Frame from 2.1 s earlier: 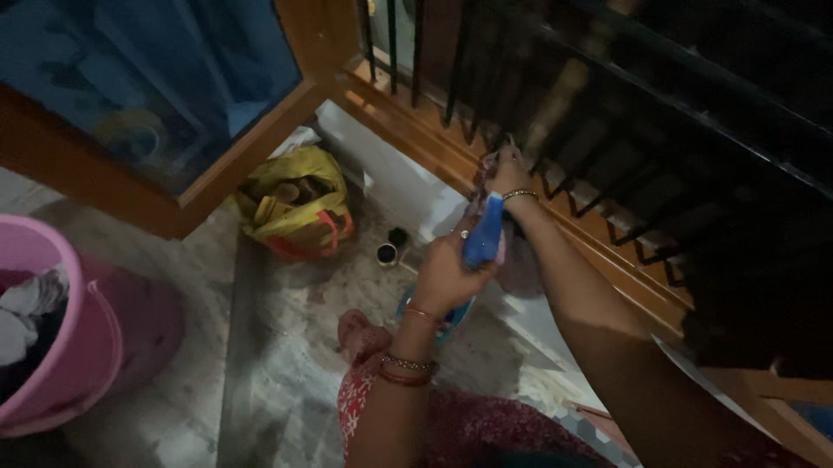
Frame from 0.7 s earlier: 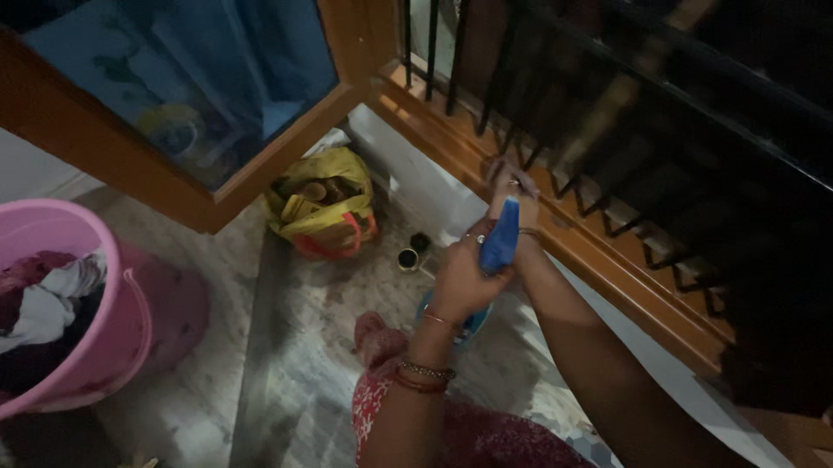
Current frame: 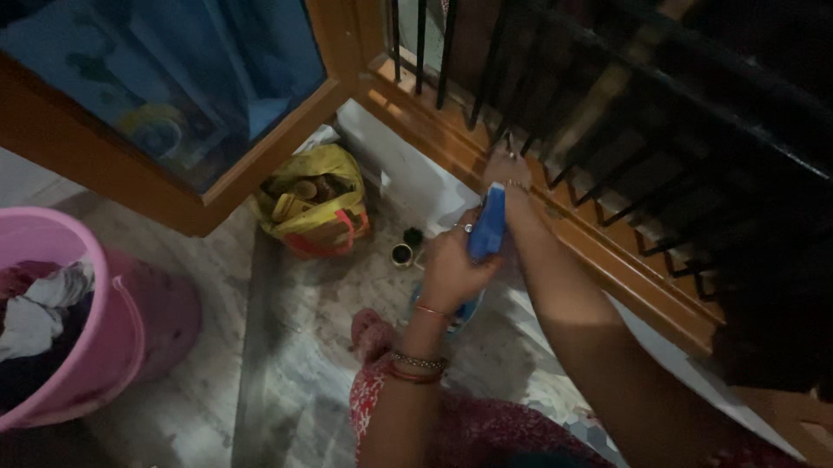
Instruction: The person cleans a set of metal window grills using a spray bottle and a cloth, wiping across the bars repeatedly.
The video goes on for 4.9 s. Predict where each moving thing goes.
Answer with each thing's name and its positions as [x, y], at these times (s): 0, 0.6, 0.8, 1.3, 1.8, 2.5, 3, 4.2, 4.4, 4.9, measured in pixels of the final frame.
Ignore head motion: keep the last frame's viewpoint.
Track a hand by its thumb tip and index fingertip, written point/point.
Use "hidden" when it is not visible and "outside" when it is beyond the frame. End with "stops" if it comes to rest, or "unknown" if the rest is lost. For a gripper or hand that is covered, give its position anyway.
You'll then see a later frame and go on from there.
pink cleaning cloth: [509, 260] [506, 243] [495, 176] [504, 269] [479, 207] [468, 218] [473, 217] [452, 186] [453, 191] [440, 201]
left hand: [501, 255]/[483, 207] [496, 252]/[479, 209] [494, 250]/[476, 209] [494, 258]/[476, 212] [497, 258]/[478, 207] [493, 266]/[468, 226] [500, 258]/[474, 217] [487, 264]/[468, 221] [484, 264]/[466, 220] [482, 264]/[465, 230]
right hand: [488, 153]/[498, 143] [499, 183]/[498, 159] [493, 205]/[496, 198] [456, 164]/[487, 125] [459, 152]/[480, 119] [456, 168]/[469, 132] [490, 194]/[478, 158] [449, 125]/[444, 114] [454, 142]/[456, 120] [438, 163]/[447, 151]

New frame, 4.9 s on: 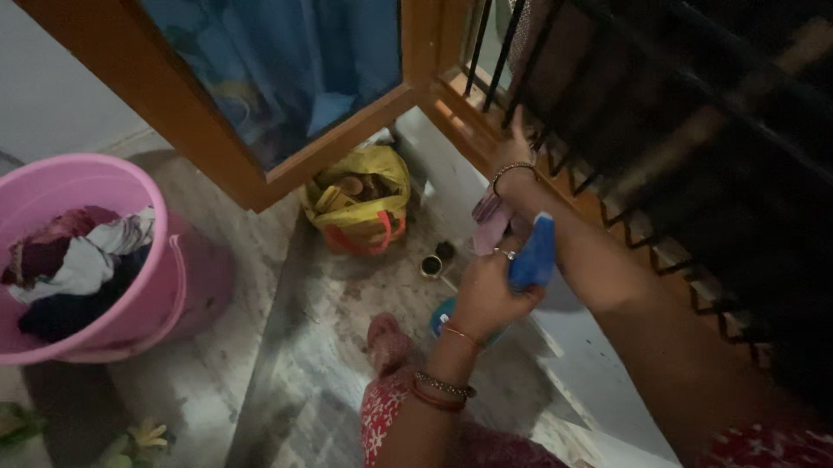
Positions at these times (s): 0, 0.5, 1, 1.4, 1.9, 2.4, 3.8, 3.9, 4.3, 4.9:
blue spray bottle: [528, 268] [519, 257] [523, 258] [506, 260] [516, 265] [519, 265] stops
pink cleaning cloth: [491, 214] [496, 202] [487, 220] [490, 211] [496, 219] [490, 221] [482, 218] [481, 219] [498, 215] [464, 200]
left hand: [538, 287]/[526, 250] [533, 277]/[512, 226] [536, 274]/[510, 262] [522, 280]/[502, 242] [529, 282]/[513, 233] [529, 283]/[513, 235] [541, 280]/[522, 238] [541, 278]/[520, 238] [532, 277]/[513, 233] [535, 277]/[514, 232]
right hand: [496, 177]/[507, 167] [490, 170]/[511, 149] [492, 187]/[512, 159] [485, 175]/[517, 127] [486, 184]/[509, 126] [484, 191]/[502, 132] [485, 183]/[491, 134] [487, 184]/[491, 141] [518, 196]/[514, 177] [463, 159]/[481, 119]

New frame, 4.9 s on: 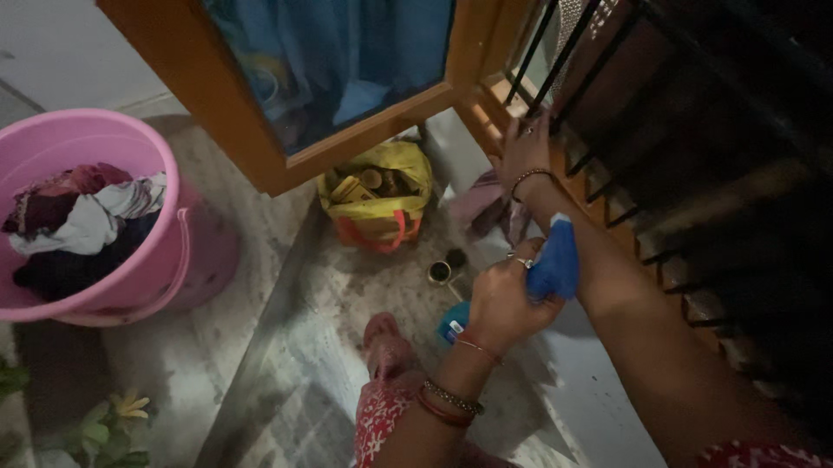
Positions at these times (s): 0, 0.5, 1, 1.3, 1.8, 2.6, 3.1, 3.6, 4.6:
blue spray bottle: [551, 274] [534, 269] [555, 270] [535, 260] [519, 256] [531, 261] stops
pink cleaning cloth: [487, 203] [489, 206] [489, 203] [491, 206] [497, 186] [477, 182] [478, 180] [489, 178] [476, 166]
left hand: [560, 292]/[543, 242] [548, 282]/[526, 236] [565, 288]/[549, 242] [550, 278]/[526, 212] [539, 265]/[518, 225] [556, 270]/[536, 223] [554, 272]/[534, 226] [552, 269]/[532, 222] [555, 268]/[532, 216]
right hand: [491, 161]/[515, 122] [491, 169]/[514, 116] [497, 169]/[508, 124] [501, 173]/[513, 119] [515, 143]/[517, 124] [493, 143]/[506, 116] [496, 142]/[509, 116] [521, 113]/[514, 93] [482, 121]/[487, 97]

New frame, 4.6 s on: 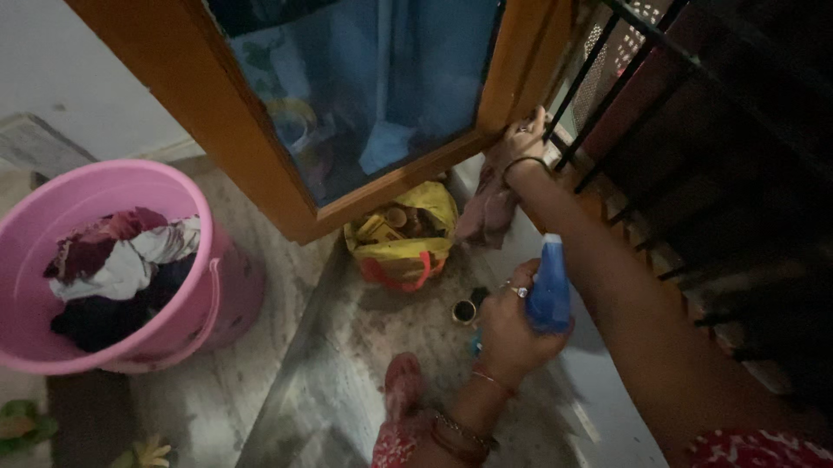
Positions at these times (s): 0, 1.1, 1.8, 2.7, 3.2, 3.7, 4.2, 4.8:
blue spray bottle: [547, 304] [538, 307] [552, 316] [550, 323] [557, 321] [545, 315] [551, 318] [528, 319]
pink cleaning cloth: [489, 205] [480, 198] [506, 218] [483, 194] [480, 201] [502, 225] [508, 236] [521, 224]
left hand: [570, 314]/[545, 261] [558, 315]/[537, 269] [570, 322]/[549, 273] [567, 327]/[544, 277] [569, 330]/[551, 281] [563, 322]/[538, 274] [569, 326]/[548, 276] [552, 328]/[526, 279]
right hand: [495, 162]/[499, 140] [502, 167]/[503, 154] [522, 186]/[531, 175] [501, 171]/[498, 155] [493, 186]/[495, 144] [498, 207]/[495, 147] [537, 249]/[543, 202] [519, 225]/[529, 186]

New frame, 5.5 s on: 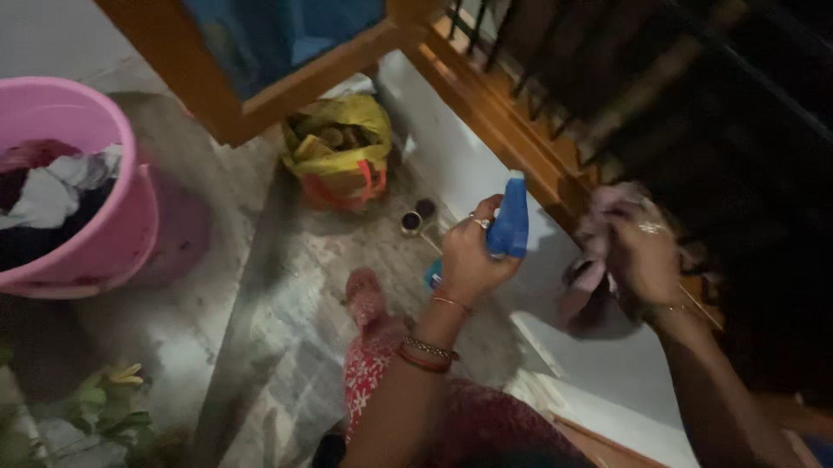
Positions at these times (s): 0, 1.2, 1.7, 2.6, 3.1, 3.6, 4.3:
blue spray bottle: [505, 233] [509, 225] [516, 239] [529, 242] [520, 238] [509, 225] [474, 218]
pink cleaning cloth: [595, 250] [601, 299] [596, 230] [617, 281] [665, 373] [583, 209] [467, 144]
left hand: [517, 242]/[502, 196] [530, 232]/[516, 189] [533, 245]/[526, 202] [544, 247]/[541, 207] [537, 243]/[531, 203] [524, 234]/[508, 189] [488, 221]/[462, 185]
right hand: [619, 238]/[610, 218] [628, 308]/[645, 277] [558, 250]/[586, 221] [576, 293]/[585, 266] [603, 348]/[620, 332] [545, 222]/[541, 191] [502, 121]/[491, 118]

